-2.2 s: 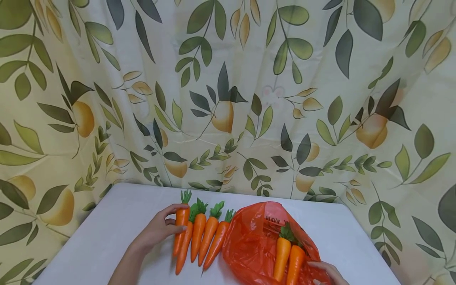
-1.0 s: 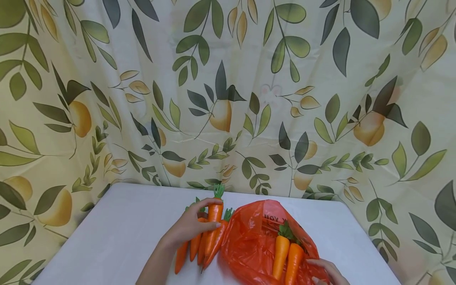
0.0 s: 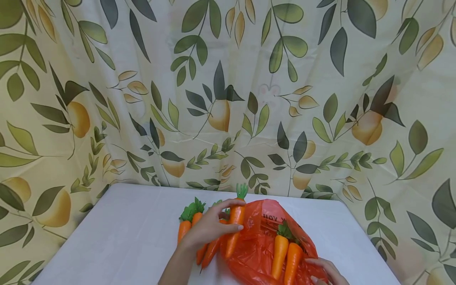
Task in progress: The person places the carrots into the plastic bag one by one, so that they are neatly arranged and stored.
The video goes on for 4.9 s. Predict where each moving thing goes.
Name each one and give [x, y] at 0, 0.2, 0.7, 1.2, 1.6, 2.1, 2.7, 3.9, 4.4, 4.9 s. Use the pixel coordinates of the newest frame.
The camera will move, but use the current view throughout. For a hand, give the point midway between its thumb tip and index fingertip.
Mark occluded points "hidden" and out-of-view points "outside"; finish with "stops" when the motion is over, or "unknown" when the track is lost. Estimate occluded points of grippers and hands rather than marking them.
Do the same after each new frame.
orange carrot with thin green stalks: [235, 225] [239, 227] [250, 230] [268, 236] [280, 247] [269, 245] [268, 242] [268, 243] [265, 252] [266, 253]
left hand: [252, 215] [256, 216] [267, 219] [285, 227] [296, 238] [286, 236] [285, 232] [283, 234] [282, 245] [283, 245]

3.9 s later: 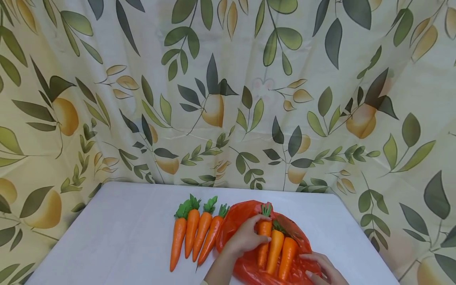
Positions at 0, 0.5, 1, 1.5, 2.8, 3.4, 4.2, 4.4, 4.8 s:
orange carrot with thin green stalks: [264, 239] [261, 248] stops
left hand: [279, 229] [278, 240] [278, 240] [277, 239] [270, 232] [264, 227] [230, 216] [217, 214] [198, 212]

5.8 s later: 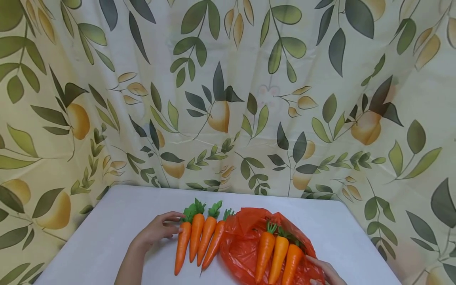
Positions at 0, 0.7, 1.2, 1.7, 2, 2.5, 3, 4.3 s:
orange carrot with broad green leaves: [182, 244] [184, 243] [183, 243] [182, 243] [182, 244] [182, 242] [185, 234] [193, 228]
left hand: [193, 223] [197, 228] [198, 229] [197, 229] [197, 229] [198, 228] [198, 220] [208, 213]

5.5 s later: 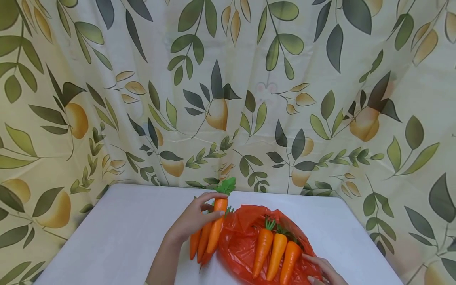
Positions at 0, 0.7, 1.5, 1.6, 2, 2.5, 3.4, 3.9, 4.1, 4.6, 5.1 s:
orange carrot with broad green leaves: [217, 221] [233, 225] [258, 241] [260, 241] [263, 246] [255, 242] [250, 241] stops
left hand: [234, 205] [252, 209] [277, 226] [278, 227] [281, 233] [272, 230] [264, 229] stops

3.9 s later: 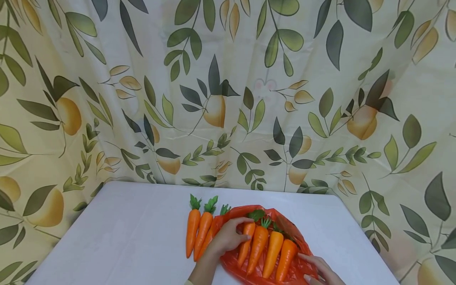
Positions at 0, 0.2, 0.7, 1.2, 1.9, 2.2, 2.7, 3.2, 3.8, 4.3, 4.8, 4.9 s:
left hand: [260, 229] [261, 230] [262, 227] [261, 227] [253, 222] [245, 220] [228, 214] [211, 211] [202, 213] [202, 215] [206, 218] [206, 219]

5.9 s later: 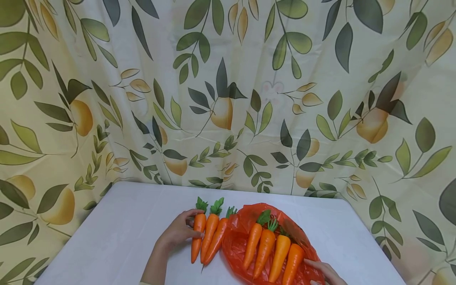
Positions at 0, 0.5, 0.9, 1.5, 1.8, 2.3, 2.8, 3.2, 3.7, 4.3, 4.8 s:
orange carrot with short leafy top: [198, 234] [193, 228] [197, 227] [200, 224] [209, 223] [219, 224] [232, 228] [243, 237] [256, 244] [267, 247] [275, 256]
left hand: [212, 224] [207, 217] [209, 214] [212, 211] [219, 210] [228, 209] [239, 212] [252, 218] [265, 224] [277, 231] [286, 241]

